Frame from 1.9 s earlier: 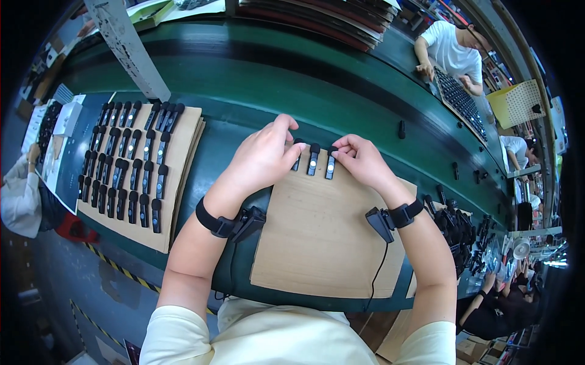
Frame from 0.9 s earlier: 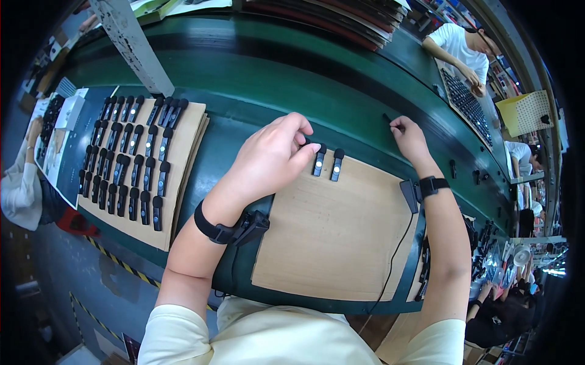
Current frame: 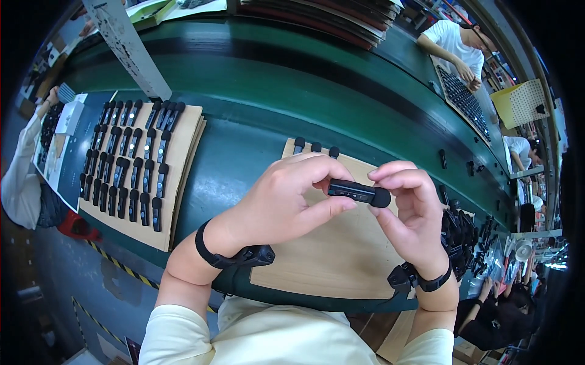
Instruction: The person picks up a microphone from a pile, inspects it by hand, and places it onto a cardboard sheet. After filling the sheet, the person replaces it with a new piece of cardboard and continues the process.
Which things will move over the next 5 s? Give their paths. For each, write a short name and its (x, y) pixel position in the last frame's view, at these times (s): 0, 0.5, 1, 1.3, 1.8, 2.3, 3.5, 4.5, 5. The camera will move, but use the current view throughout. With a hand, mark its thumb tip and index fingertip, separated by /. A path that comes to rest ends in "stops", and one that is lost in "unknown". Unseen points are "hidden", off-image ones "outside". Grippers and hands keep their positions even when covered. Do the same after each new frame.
black clip-on microphone: (358, 193) (353, 190) (352, 192) (347, 194) (368, 173) (348, 170) stops
black clip-on microphone: (442, 159) (442, 159) (442, 159) (442, 159) (442, 159) (442, 159) (367, 128) (345, 183) (345, 189)
left hand: (345, 209)/(346, 183) (343, 206)/(349, 181) (340, 204)/(348, 182) (342, 207)/(352, 182) (338, 193)/(356, 171) (327, 169)/(335, 153) (323, 164)/(329, 149) (338, 195)/(350, 171) (335, 198)/(346, 177)
right hand: (371, 206)/(380, 187) (365, 206)/(364, 178) (363, 206)/(365, 183) (359, 208)/(360, 182) (383, 182)/(383, 154) (355, 163)/(354, 153) (381, 145)/(379, 144) (369, 203)/(373, 178) (366, 208)/(372, 182)

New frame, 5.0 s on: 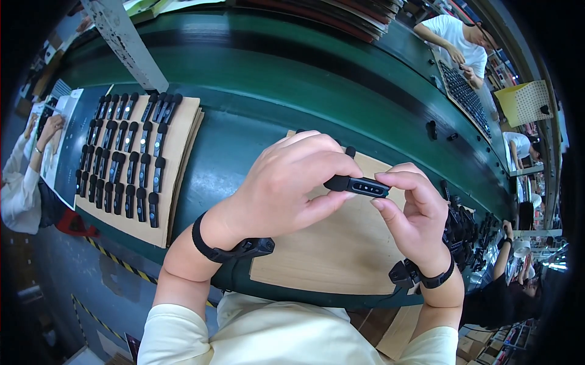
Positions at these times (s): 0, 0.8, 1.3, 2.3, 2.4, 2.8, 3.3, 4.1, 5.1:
black clip-on microphone: (357, 186) (356, 197) (373, 167) (366, 168) stops
black clip-on microphone: (432, 130) (432, 130) (432, 130) (403, 109) (402, 108) (382, 106) (383, 210) (386, 239) (377, 235)
left hand: (339, 193)/(351, 171) (343, 202)/(356, 180) (339, 183)/(347, 163) (340, 184)/(336, 169) (339, 183)/(335, 169) (331, 179)/(334, 162) (344, 219)/(366, 202) (351, 245)/(369, 228) (348, 238)/(353, 216)
right hand: (370, 203)/(378, 177) (359, 205)/(368, 157) (377, 160)/(376, 150) (399, 126)/(402, 119) (399, 124)/(402, 118) (392, 123)/(389, 120) (374, 245)/(382, 222) (366, 254)/(382, 234) (364, 253)/(381, 238)

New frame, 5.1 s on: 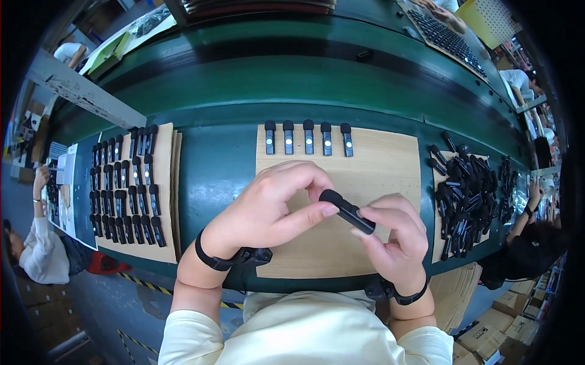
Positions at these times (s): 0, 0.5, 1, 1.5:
black clip-on microphone: (347, 211) (359, 183) (368, 141) (366, 141)
left hand: (328, 220)/(329, 195) (321, 198)/(331, 174) (317, 186)/(319, 160) (304, 176)/(309, 155)
right hand: (354, 232)/(365, 212) (357, 191)/(357, 165) (368, 133)/(370, 127) (385, 144)/(385, 132)

